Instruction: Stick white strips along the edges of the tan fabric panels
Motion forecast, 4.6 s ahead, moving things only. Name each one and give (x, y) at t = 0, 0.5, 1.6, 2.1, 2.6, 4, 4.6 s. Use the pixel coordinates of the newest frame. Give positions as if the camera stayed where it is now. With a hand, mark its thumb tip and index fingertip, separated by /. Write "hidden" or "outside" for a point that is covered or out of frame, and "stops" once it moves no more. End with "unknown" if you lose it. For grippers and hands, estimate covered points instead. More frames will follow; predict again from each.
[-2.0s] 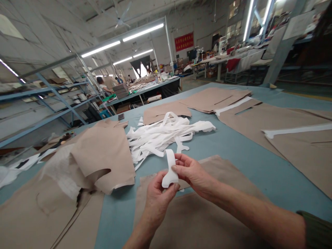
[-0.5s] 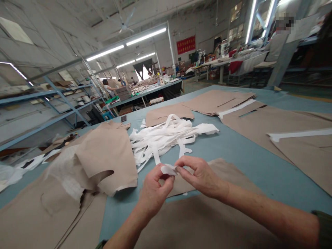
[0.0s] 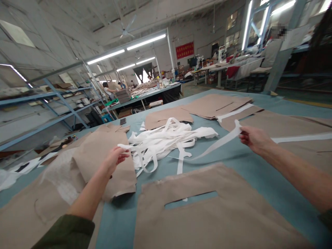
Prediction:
white adhesive strip: (215, 145) (215, 142) (238, 199) (221, 215) (196, 202) (153, 183) (152, 182)
white backing paper strip: (140, 155) (135, 122) hidden hidden hidden hidden hidden
left hand: (128, 145)/(128, 147) (131, 118)/(134, 121) (201, 208)/(202, 209) (153, 216)/(153, 216) (155, 210)/(159, 191) (144, 208)/(148, 194) (146, 206)/(150, 190)
right hand: (236, 122)/(233, 125) (241, 131)/(241, 134) (279, 208)/(278, 208) (294, 222)/(289, 217) unknown

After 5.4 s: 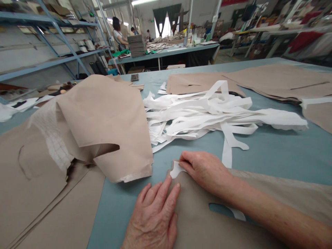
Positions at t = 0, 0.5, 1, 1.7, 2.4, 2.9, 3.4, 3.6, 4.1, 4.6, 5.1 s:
white adhesive strip: (177, 169) (178, 170) (183, 163) (178, 171) (261, 196) (263, 196) (269, 199) (278, 204) (275, 203) (271, 200) (200, 171)
left hand: (171, 208)/(180, 185) (170, 207)/(180, 185) (169, 207)/(178, 185) (170, 207)/(176, 185) (170, 206)/(176, 185) (170, 207)/(176, 185) (170, 207)/(175, 187) (171, 207)/(172, 187) (176, 198)/(179, 176) (177, 178)/(181, 179) (179, 175)/(183, 181)
right hand: (180, 162)/(183, 167) (181, 162)/(184, 168) (186, 156)/(186, 161) (181, 162)/(182, 166) (181, 162)/(185, 169) (180, 162)/(183, 165) (180, 162)/(183, 165) (180, 162)/(183, 165) (181, 162)/(183, 164) (184, 161)/(183, 165) (210, 175)/(200, 161)

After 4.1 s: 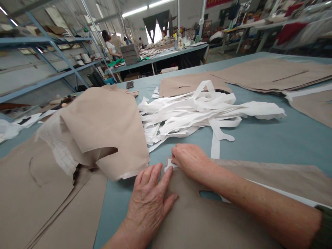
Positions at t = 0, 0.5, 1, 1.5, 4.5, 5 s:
white adhesive strip: (252, 183) (250, 181) (190, 164) (229, 167) hidden (226, 168)
left hand: (171, 190)/(171, 170) (170, 172)/(174, 173) (173, 170)/(176, 174) (174, 170)/(179, 164) unknown
right hand: (173, 158)/(176, 160) (177, 157)/(176, 160) (198, 166)/(191, 155) (244, 164)/(233, 158) outside outside

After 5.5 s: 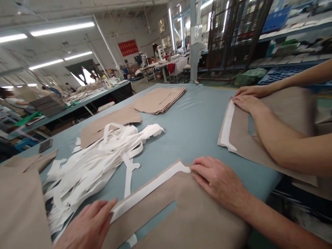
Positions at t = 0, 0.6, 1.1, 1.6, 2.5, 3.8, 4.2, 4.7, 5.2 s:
right hand: (194, 172)/(191, 172) (195, 173)/(198, 175) (195, 172)/(198, 176) (196, 171)/(198, 176) (196, 167)/(194, 168) (182, 164)/(183, 167) (191, 159)/(186, 157) (189, 165)/(186, 167) (187, 164)/(184, 166)

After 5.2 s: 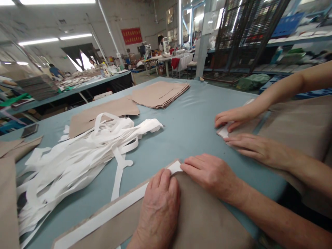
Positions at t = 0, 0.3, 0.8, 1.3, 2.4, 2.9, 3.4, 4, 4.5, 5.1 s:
white adhesive strip: (124, 203) (124, 203) (118, 207) (116, 208) (120, 206) (120, 206) (119, 208) (120, 207) (124, 205) (113, 217)
left hand: (171, 187)/(177, 184) (172, 187)/(177, 187) (172, 190)/(176, 187) (176, 197)/(179, 190) (180, 198)/(180, 198) (180, 198)/(180, 198) (179, 197)/(181, 199) (179, 197)/(180, 198) (178, 197)/(181, 177) (142, 225)/(152, 208)
right hand: (187, 168)/(183, 169) (187, 171)/(184, 173) (179, 171)/(176, 166) (177, 166)/(172, 161) (184, 167)/(182, 167) (184, 167)/(183, 170) (183, 166)/(182, 170) (183, 167)/(182, 171) (195, 164)/(189, 167) (186, 171)/(178, 173)

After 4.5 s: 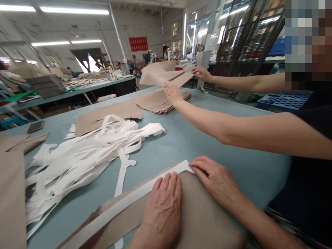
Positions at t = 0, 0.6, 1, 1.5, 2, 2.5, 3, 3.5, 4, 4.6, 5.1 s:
white adhesive strip: (127, 201) (119, 208) (116, 209) (126, 203) (126, 203) (126, 202) (127, 203) (128, 202) (127, 204) (133, 199) (138, 194)
left hand: (177, 196)/(180, 179) (144, 218)/(154, 203) (156, 200)/(168, 183) (177, 189)/(181, 176) (179, 189)/(181, 177) (179, 188)/(182, 176) (179, 186)/(182, 182) (179, 185)/(181, 181) (178, 183)/(178, 179) (183, 216)/(166, 180) outside/(114, 216)
right hand: (193, 167)/(188, 169) (185, 172)/(178, 174) (185, 172)/(179, 174) (185, 173)/(179, 174) (185, 173)/(180, 174) (184, 174)/(180, 175) (191, 168)/(184, 169) (191, 175)/(185, 177) (191, 176)/(188, 180) (190, 177)/(186, 177) (189, 175)/(185, 176)

